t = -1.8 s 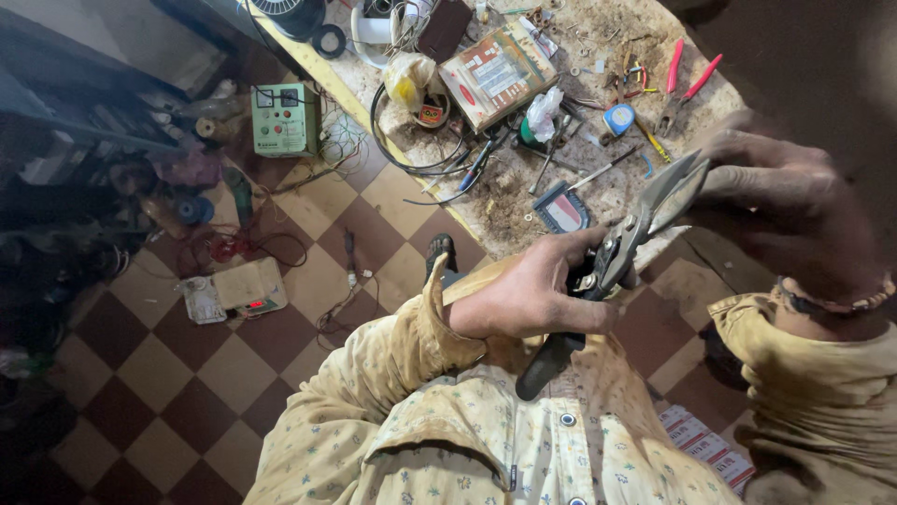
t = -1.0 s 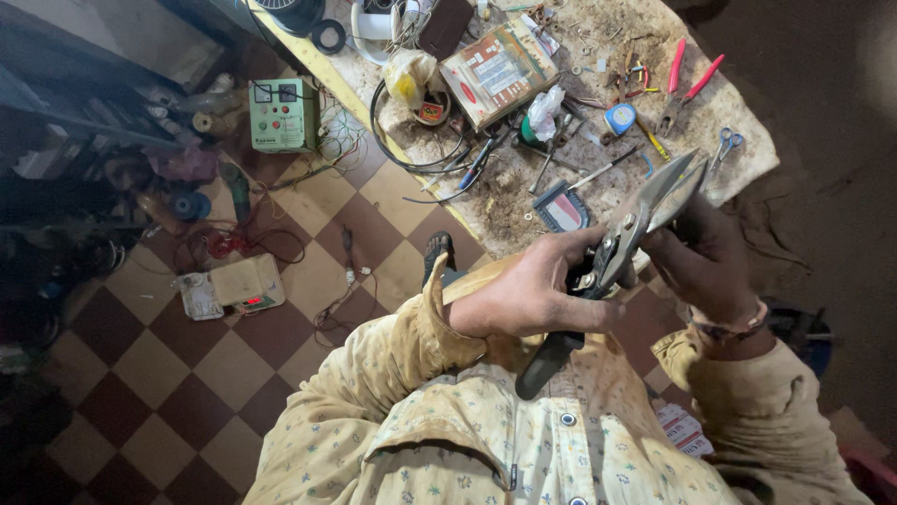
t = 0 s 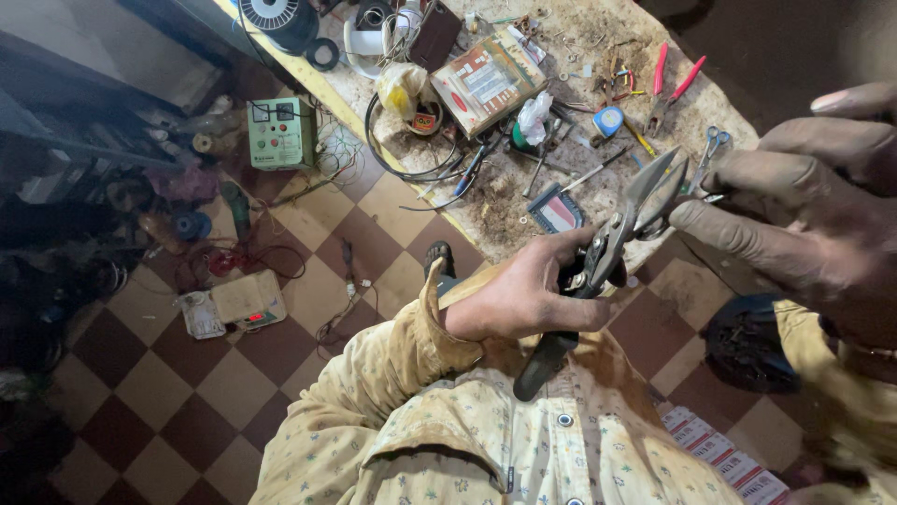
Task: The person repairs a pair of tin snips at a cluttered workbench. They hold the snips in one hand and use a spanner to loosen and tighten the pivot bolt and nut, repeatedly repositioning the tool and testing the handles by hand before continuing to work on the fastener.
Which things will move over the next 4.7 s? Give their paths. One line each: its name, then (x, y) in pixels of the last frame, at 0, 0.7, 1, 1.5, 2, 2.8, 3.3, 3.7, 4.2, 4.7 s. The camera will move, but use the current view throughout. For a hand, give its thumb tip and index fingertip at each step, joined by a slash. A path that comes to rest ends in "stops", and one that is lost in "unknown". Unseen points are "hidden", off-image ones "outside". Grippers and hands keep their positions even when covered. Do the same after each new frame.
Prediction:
open-ended steel spanner: (659, 229) (675, 207) hidden hidden hidden (663, 205) (687, 193) hidden hidden hidden
left hand: (608, 315)/(626, 255) (606, 315)/(625, 263) (599, 315)/(620, 270) (601, 315)/(613, 271) (603, 315)/(622, 255) (604, 308)/(614, 277) (607, 315)/(627, 266) (610, 319)/(629, 272) (617, 322)/(629, 278) (620, 324)/(626, 288)
right hand: (689, 249)/(685, 226) (670, 210)/(688, 176) (657, 209)/(669, 196) (648, 211)/(650, 203) (665, 204)/(674, 185) (665, 207)/(682, 181) (695, 204)/(693, 168) (675, 196)/(691, 175) (664, 196)/(693, 176) (661, 193)/(689, 168)

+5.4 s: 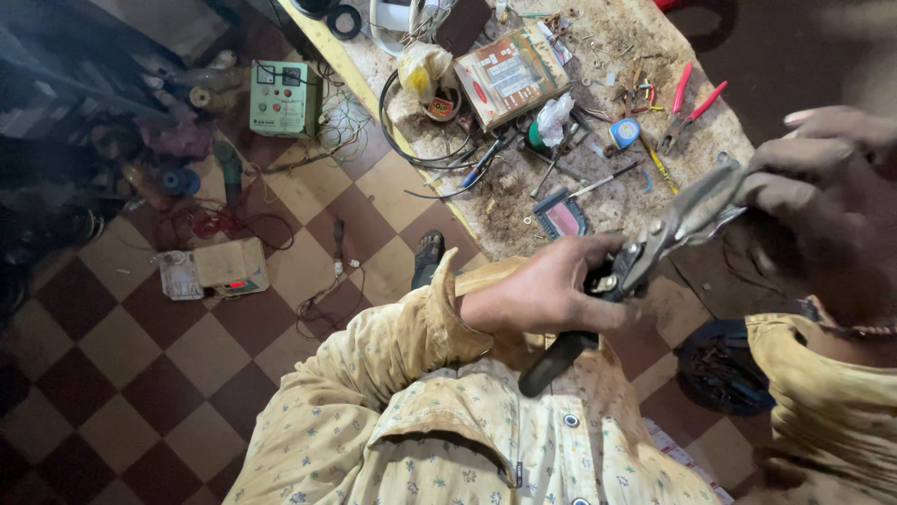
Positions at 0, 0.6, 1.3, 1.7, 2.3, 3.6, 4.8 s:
black-handled tin snips: (634, 264) (626, 241) (617, 243) (617, 247) (616, 245) (610, 262) (582, 280)
open-ended steel spanner: (723, 217) (692, 242) (683, 241) (668, 246) (697, 250) (716, 248) (602, 307)
left hand: (636, 320)/(650, 270) (624, 294)/(602, 238) (616, 278)/(591, 235) (618, 284)/(588, 239) (622, 286)/(597, 238) (622, 313)/(629, 258) (612, 255)/(592, 239)
right hand: (726, 199)/(752, 186) (701, 249)/(708, 225) (688, 248)/(698, 232) (672, 250)/(682, 234) (705, 259)/(717, 238) (702, 253)/(696, 246) (575, 304)/(575, 304)

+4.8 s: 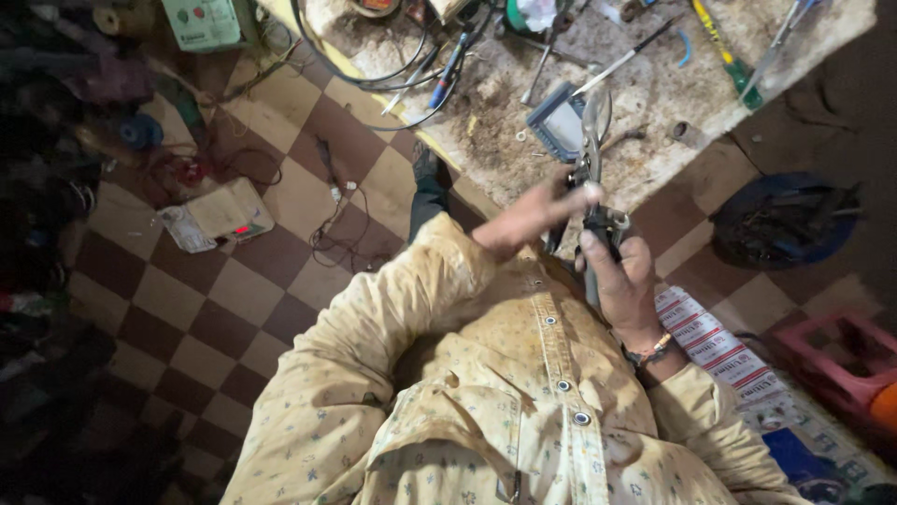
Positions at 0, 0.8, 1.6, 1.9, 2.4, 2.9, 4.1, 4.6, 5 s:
black-handled tin snips: (593, 203) (602, 177) (660, 152) (659, 161) (672, 174) (662, 196) (685, 205) (703, 226) (698, 203)
open-ended steel spanner: (619, 231) (688, 232) (677, 232) (673, 232) (675, 252) (664, 275) (679, 253) (688, 285) (688, 267)
three-way socket wrench: (545, 53) (545, 53) (545, 53) (545, 53) (545, 53) (545, 53) (545, 53) (566, 49) (547, 74)
left hand: (629, 178)/(604, 145) (618, 215)/(641, 155) (671, 222)/(655, 164) (643, 218)/(634, 132) (623, 204)/(642, 145) (620, 228)/(632, 159) (582, 24)/(574, 9) (591, 20)/outside (591, 94)/(606, 23)
right hand: (587, 234)/(586, 230) (654, 217)/(651, 226) (622, 259)/(617, 218) (637, 271)/(611, 260) (635, 294)/(615, 260) (624, 316)/(614, 264) (642, 279)/(630, 242) (634, 310)/(649, 271) (640, 295)/(650, 261)

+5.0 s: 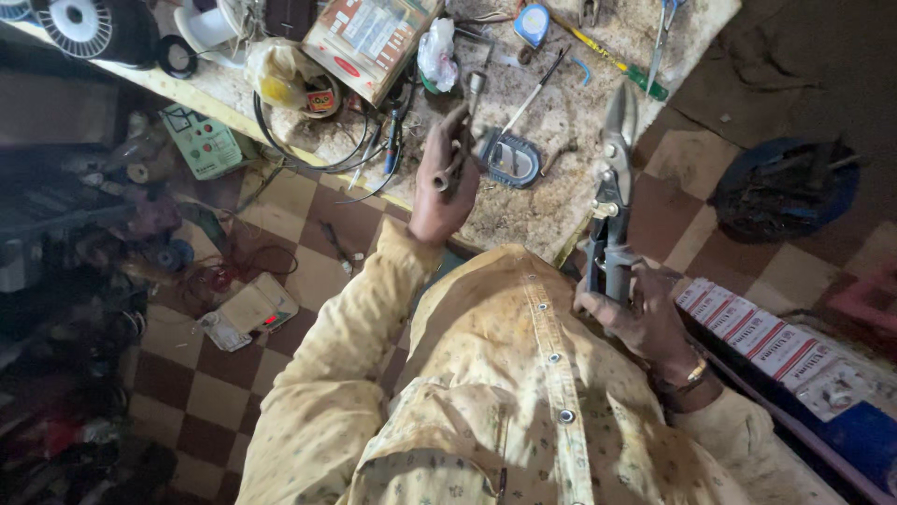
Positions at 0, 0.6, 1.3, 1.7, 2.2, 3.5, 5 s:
black-handled tin snips: (610, 208) (576, 220) (573, 221) (559, 225) (545, 230) (525, 245) (531, 271)
open-ended steel spanner: (621, 264) hidden hidden hidden hidden hidden (567, 191)
three-way socket wrench: (457, 137) (453, 217) (467, 221) (454, 224) (446, 226) (383, 232) hidden
left hand: (481, 147)/(470, 96) (470, 222)/(484, 195) (486, 227)/(497, 194) (456, 313)/(486, 194) (487, 216)/(486, 206) (526, 157)/(493, 197) (551, 205)/(497, 215)
right hand: (586, 300)/(589, 267) (572, 324)/(579, 254) (548, 317)/(573, 238) (546, 301)/(566, 227) (553, 311)/(563, 233) (544, 333)/(550, 262) (576, 223)/(571, 195)

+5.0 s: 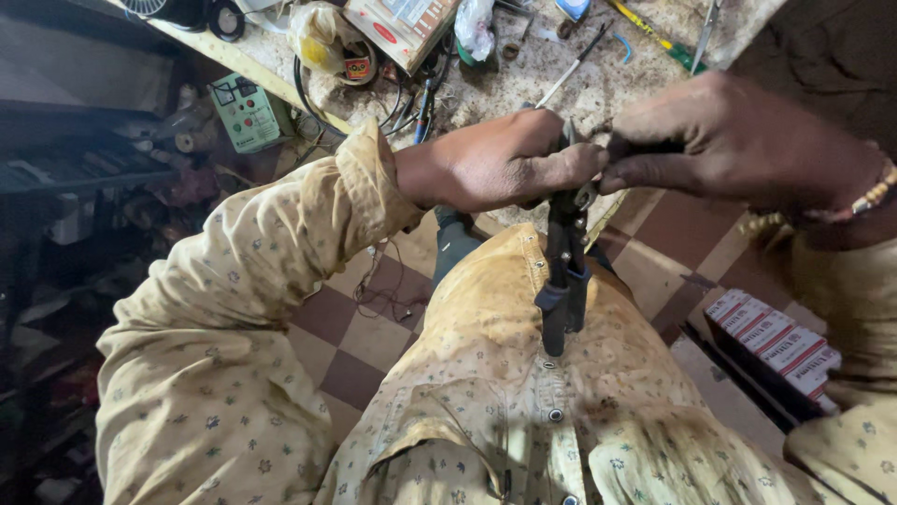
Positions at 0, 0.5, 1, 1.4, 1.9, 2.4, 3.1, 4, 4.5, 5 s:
black-handled tin snips: (565, 236) (574, 235) (585, 236) (582, 234) (573, 232) stops
open-ended steel spanner: (611, 151) hidden hidden hidden hidden hidden (611, 196) stops
left hand: (594, 160)/(533, 178) (613, 168)/(558, 185) (621, 178)/(582, 158) (621, 169)/(581, 151) (613, 162)/(568, 154) (619, 158)/(569, 155) (615, 161)/(564, 160) (622, 160)/(579, 160) (616, 155)/(568, 161) (622, 151)/(577, 156)
right hand: (618, 185)/(615, 157) (628, 190)/(622, 176) (628, 201)/(625, 185) (609, 192)/(625, 174) (597, 185)/(599, 172) (604, 189)/(588, 167) (611, 205)/(619, 179) (613, 211)/(619, 187) (610, 207)/(615, 192) (613, 205)/(623, 195)

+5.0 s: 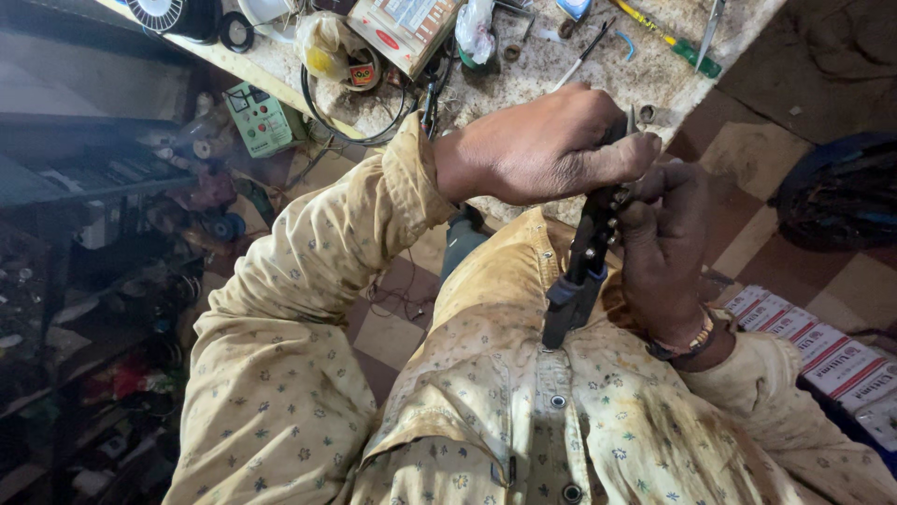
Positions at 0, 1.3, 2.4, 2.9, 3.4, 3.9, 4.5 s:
black-handled tin snips: (593, 229) (579, 221) (536, 202) (592, 138) (637, 122) (619, 124) (602, 114)
open-ended steel spanner: (626, 195) (608, 185) (582, 182) hidden hidden hidden hidden
three-way socket wrench: hidden hidden (418, 201) (464, 181) (508, 138) (530, 159) (484, 280)
left hand: (645, 154)/(598, 159) (627, 125)/(606, 134) (509, 90)/(500, 151) (568, 105)/(520, 113) (605, 188)/(614, 164) (601, 188)/(593, 166) (573, 276)/(593, 179)
right hand: (635, 206)/(644, 196) (563, 241)/(619, 168) (566, 152)/(572, 139) (575, 201)/(575, 182) (595, 215)/(590, 208) (590, 214)/(586, 208) (558, 187)/(580, 163)

